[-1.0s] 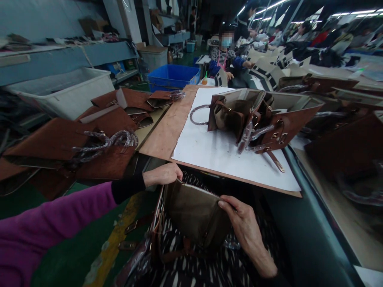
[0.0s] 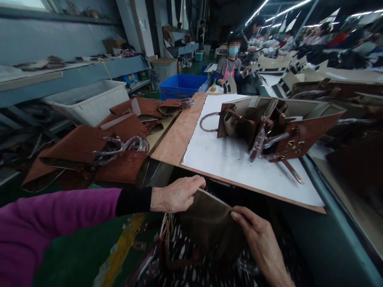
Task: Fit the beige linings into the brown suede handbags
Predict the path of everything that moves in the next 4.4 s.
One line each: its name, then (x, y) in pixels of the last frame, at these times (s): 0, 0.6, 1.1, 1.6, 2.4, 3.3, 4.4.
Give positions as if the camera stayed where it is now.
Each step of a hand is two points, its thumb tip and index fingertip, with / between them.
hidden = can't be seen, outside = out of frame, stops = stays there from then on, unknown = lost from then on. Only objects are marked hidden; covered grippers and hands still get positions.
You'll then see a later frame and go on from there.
left hand: (189, 197)/(203, 192) (197, 191)/(199, 195) (196, 191)/(197, 194) (195, 190)/(197, 193) (195, 189)/(196, 192) (196, 189)/(197, 190) (198, 191)/(203, 183)
right hand: (233, 212)/(229, 212) (233, 212)/(230, 212) (232, 210)/(229, 210) (232, 211)/(228, 204) (222, 201)/(220, 202) (205, 192)/(202, 193) (241, 209)/(235, 216)

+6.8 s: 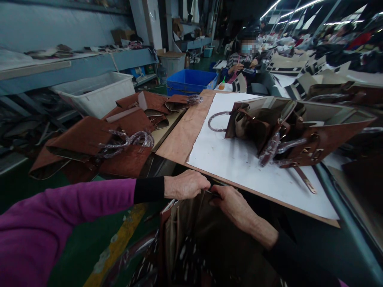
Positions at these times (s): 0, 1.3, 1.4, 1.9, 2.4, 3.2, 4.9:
left hand: (198, 190)/(202, 194) (202, 192)/(202, 194) (203, 191)/(202, 194) (204, 191)/(203, 194) (193, 199)/(199, 190) (197, 193)/(198, 194) (185, 198)/(193, 192)
right hand: (215, 202)/(211, 199) (213, 201)/(210, 197) (211, 200)/(209, 197) (211, 196)/(207, 196) (219, 205)/(214, 203) (206, 194)/(205, 196) unknown

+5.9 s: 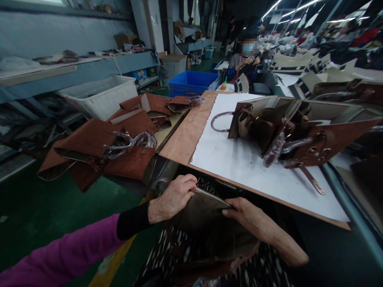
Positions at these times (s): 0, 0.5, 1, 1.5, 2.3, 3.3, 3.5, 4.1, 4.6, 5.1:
brown suede handbag with beige lining: (209, 238) (209, 233) (210, 232) (209, 233) (208, 228) stops
left hand: (191, 191)/(195, 195) (190, 189)/(194, 188) (189, 187)/(193, 189) (193, 189)/(193, 191) (192, 196)/(196, 196) (192, 193)/(198, 192) (193, 194)/(197, 194) (194, 187)/(193, 192) (197, 187)/(193, 190) (198, 187)/(202, 184)
right hand: (224, 212)/(225, 219) (224, 212)/(223, 218) (224, 212)/(224, 219) (224, 211)/(225, 218) (226, 207)/(228, 214) (225, 207)/(227, 214) (225, 208)/(228, 214) (226, 210)/(226, 214) (228, 210)/(226, 209) (227, 203)/(231, 212)

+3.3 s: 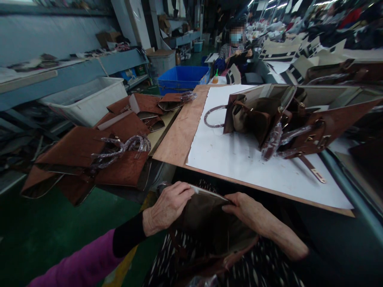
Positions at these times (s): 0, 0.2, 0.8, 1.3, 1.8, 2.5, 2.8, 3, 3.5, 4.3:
left hand: (190, 197)/(195, 195) (190, 198)/(195, 197) (191, 190)/(190, 196) (194, 190)/(190, 194) (195, 190)/(199, 186) (208, 198)/(206, 197) (207, 198)/(206, 197) (208, 198)/(206, 197) (208, 196)/(206, 199) (188, 191)/(190, 193)
right hand: (225, 208)/(229, 215) (226, 209)/(229, 215) (227, 211)/(227, 216) (229, 212)/(227, 211) (227, 204)/(232, 213) (227, 205)/(231, 211) (221, 202)/(220, 205) (219, 198)/(221, 206) (214, 197)/(210, 202) (213, 197)/(212, 203)

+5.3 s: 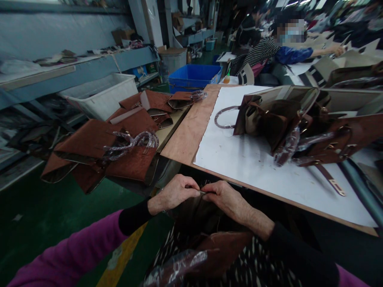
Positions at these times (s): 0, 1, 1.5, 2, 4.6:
brown suede handbag with beige lining: (206, 235) (208, 237) (216, 239) (218, 251) (144, 90)
left hand: (198, 194)/(200, 196) (207, 200)/(201, 202) (205, 204)/(204, 206) (211, 218)/(203, 225) (126, 82)/(126, 84)
right hand: (208, 198)/(203, 203) (216, 201)/(213, 207) (243, 194)/(236, 207) (241, 217)/(244, 224) unknown

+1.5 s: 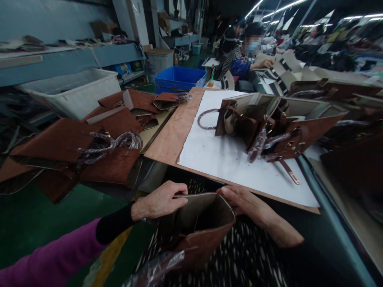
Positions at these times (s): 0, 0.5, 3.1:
brown suede handbag with beige lining: (196, 233) (198, 244) (126, 89)
left hand: (186, 202)/(186, 203) (192, 214)/(184, 221) (105, 80)/(104, 81)
right hand: (220, 189)/(215, 202) (219, 210)/(222, 216) unknown

